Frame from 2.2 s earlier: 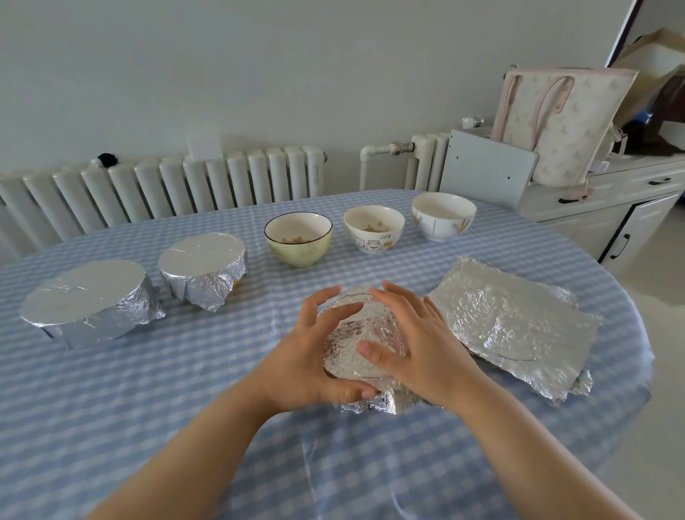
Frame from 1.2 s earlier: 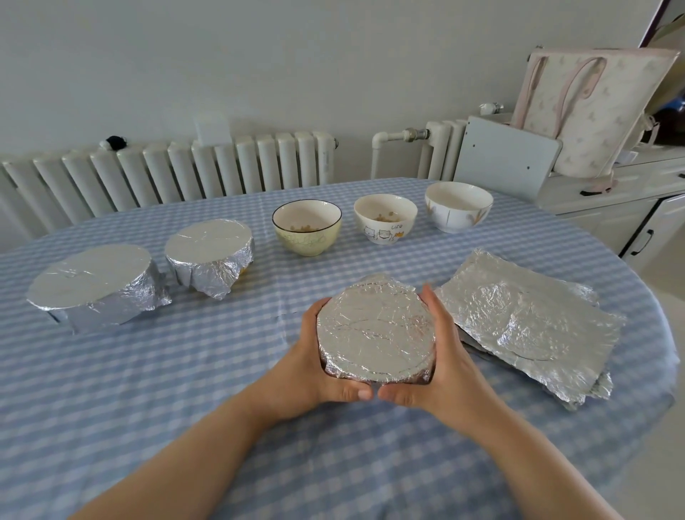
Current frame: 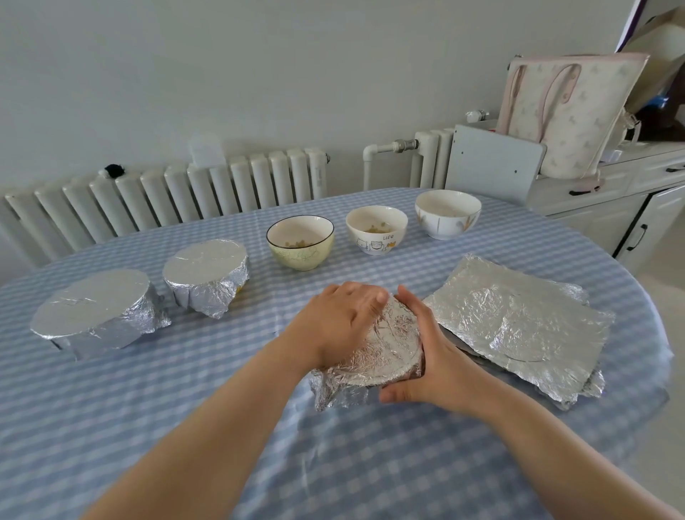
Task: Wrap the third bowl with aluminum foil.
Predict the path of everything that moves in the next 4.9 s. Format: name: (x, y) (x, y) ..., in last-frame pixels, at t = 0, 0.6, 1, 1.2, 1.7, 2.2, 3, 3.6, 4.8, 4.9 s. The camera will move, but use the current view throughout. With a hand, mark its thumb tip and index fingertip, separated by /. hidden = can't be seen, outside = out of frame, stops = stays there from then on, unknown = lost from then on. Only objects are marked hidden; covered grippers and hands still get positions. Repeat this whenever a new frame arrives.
left hand: (385, 293)/(386, 286) (377, 333)/(368, 298) (386, 376)/(350, 292) (389, 377)/(350, 292) (388, 377)/(352, 292) (390, 377)/(354, 290) (391, 377)/(358, 297) (389, 378)/(358, 298) (401, 371)/(342, 300) (399, 372)/(340, 300)
right hand: (373, 397)/(398, 282) (375, 396)/(401, 279) (429, 294)/(434, 271) (394, 315)/(408, 310) (414, 315)/(406, 328) (433, 321)/(409, 326) (416, 331)/(405, 330) (415, 319)/(413, 335) (392, 327)/(404, 331) (398, 332)/(404, 331)

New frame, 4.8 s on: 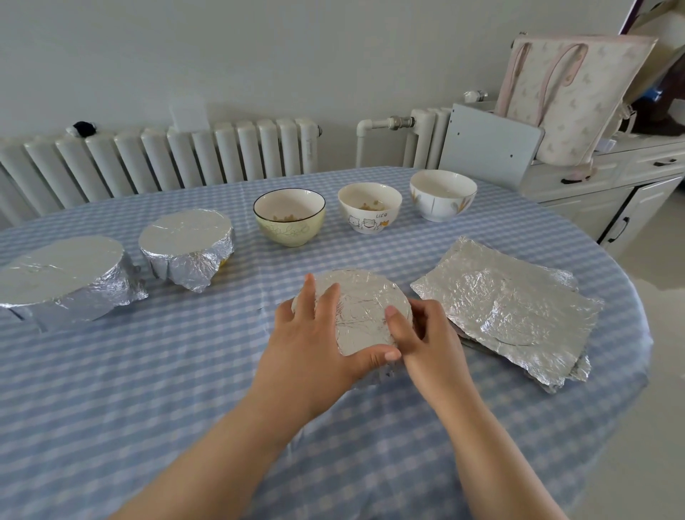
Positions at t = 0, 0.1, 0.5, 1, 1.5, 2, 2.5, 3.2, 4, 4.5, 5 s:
left hand: (395, 351)/(333, 277) (393, 352)/(332, 277) (366, 364)/(339, 268) (392, 340)/(394, 287) (356, 356)/(354, 287) (354, 388)/(355, 293) (353, 390)/(349, 297) (356, 383)/(350, 294) stops
right hand: (386, 306)/(397, 311) (391, 312)/(397, 311) (397, 314)/(394, 305) (394, 313)/(391, 305) (396, 317)/(386, 305) (397, 294)/(385, 318) (409, 303)/(394, 315) (396, 305)/(394, 300) (416, 289)/(401, 304) (407, 294)/(412, 334) (410, 298)/(417, 337)

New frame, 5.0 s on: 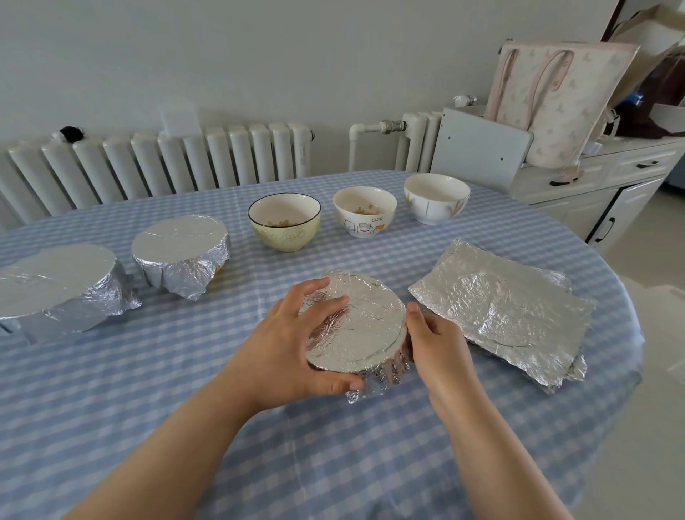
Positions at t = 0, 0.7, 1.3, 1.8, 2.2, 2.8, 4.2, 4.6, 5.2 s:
left hand: (360, 391)/(351, 297) (362, 388)/(351, 297) (353, 335)/(326, 274) (363, 344)/(368, 303) (369, 352)/(358, 294) (364, 346)/(350, 297) (386, 358)/(344, 301) (356, 377)/(324, 279) (360, 381)/(328, 287)
right hand: (409, 302)/(418, 341) (399, 300)/(389, 331) (379, 290)/(367, 303) (376, 290)/(370, 314) (382, 306)/(380, 280) (404, 309)/(389, 324) (380, 304)/(377, 316) (393, 304)/(385, 310) (396, 328)/(390, 324)

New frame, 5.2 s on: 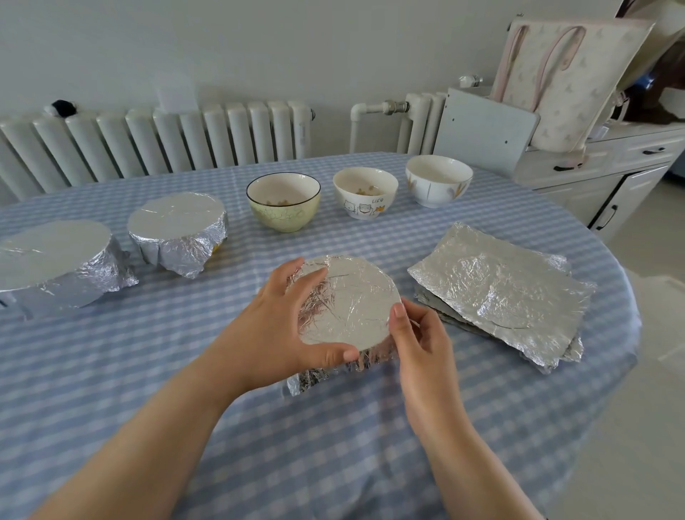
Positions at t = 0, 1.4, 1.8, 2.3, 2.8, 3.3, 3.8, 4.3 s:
left hand: (357, 357)/(326, 265) (374, 344)/(324, 266) (374, 351)/(313, 255) (369, 356)/(315, 256) (368, 357)/(317, 255) (369, 358)/(319, 257) (368, 358)/(319, 256) (378, 346)/(318, 258)
right hand: (395, 306)/(389, 303) (405, 317)/(388, 305) (383, 298)/(379, 294) (400, 316)/(391, 301) (403, 309)/(400, 311) (398, 305)/(398, 287) (417, 305)/(418, 275) (385, 288)/(380, 312)

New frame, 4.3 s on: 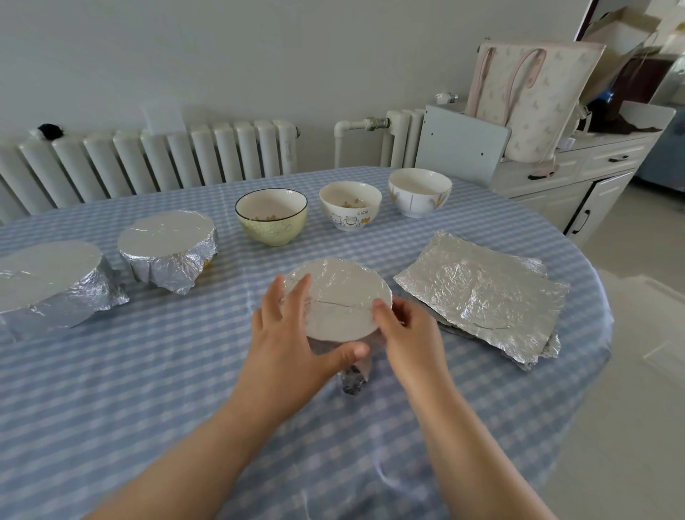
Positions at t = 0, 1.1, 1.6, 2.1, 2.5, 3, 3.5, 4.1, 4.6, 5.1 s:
left hand: (367, 349)/(307, 269) (355, 332)/(303, 257) (352, 329)/(304, 258) (352, 330)/(305, 257) (352, 329)/(306, 256) (354, 326)/(304, 256) (359, 327)/(288, 263) (360, 331)/(292, 261) stops
right hand: (372, 294)/(368, 318) (383, 315)/(388, 303) (389, 315)/(391, 309) (394, 307)/(392, 309) (394, 301)/(389, 312) (397, 299)/(394, 299) (388, 291)/(376, 298) (378, 310)/(372, 292) (382, 304)/(395, 288) (385, 307)/(386, 303)

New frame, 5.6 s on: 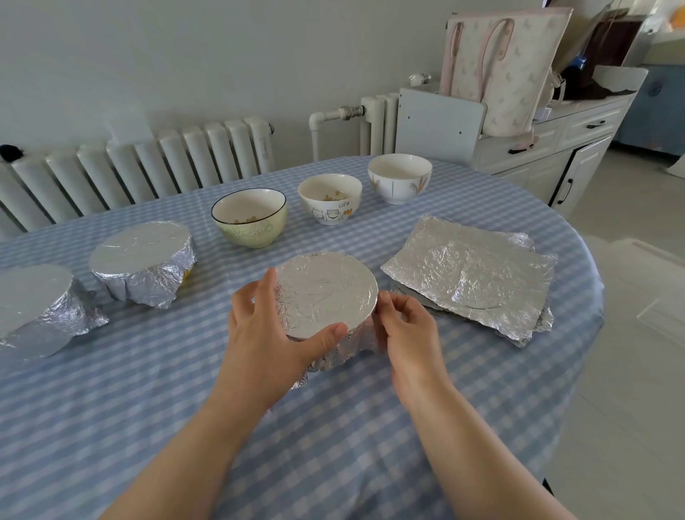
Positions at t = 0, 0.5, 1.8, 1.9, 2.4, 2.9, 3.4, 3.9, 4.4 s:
foil-covered bowl: (324, 307) (325, 305) (321, 311) (320, 311) (315, 309) (307, 304) (305, 302) (306, 301) (326, 310)
left hand: (345, 331)/(272, 264) (344, 331)/(273, 261) (339, 334)/(290, 265) (343, 342)/(284, 264) (335, 350)/(281, 259) (315, 335)/(270, 261) (311, 326)/(268, 261) (309, 324)/(268, 263) (350, 349)/(281, 257)
right hand: (378, 292)/(372, 300) (377, 297)/(370, 287) (361, 289)/(359, 287) (366, 288)/(358, 291) (361, 305)/(360, 292) (355, 285)/(357, 297) (356, 276)/(358, 276) (344, 291)/(347, 280) (387, 289)/(366, 288)

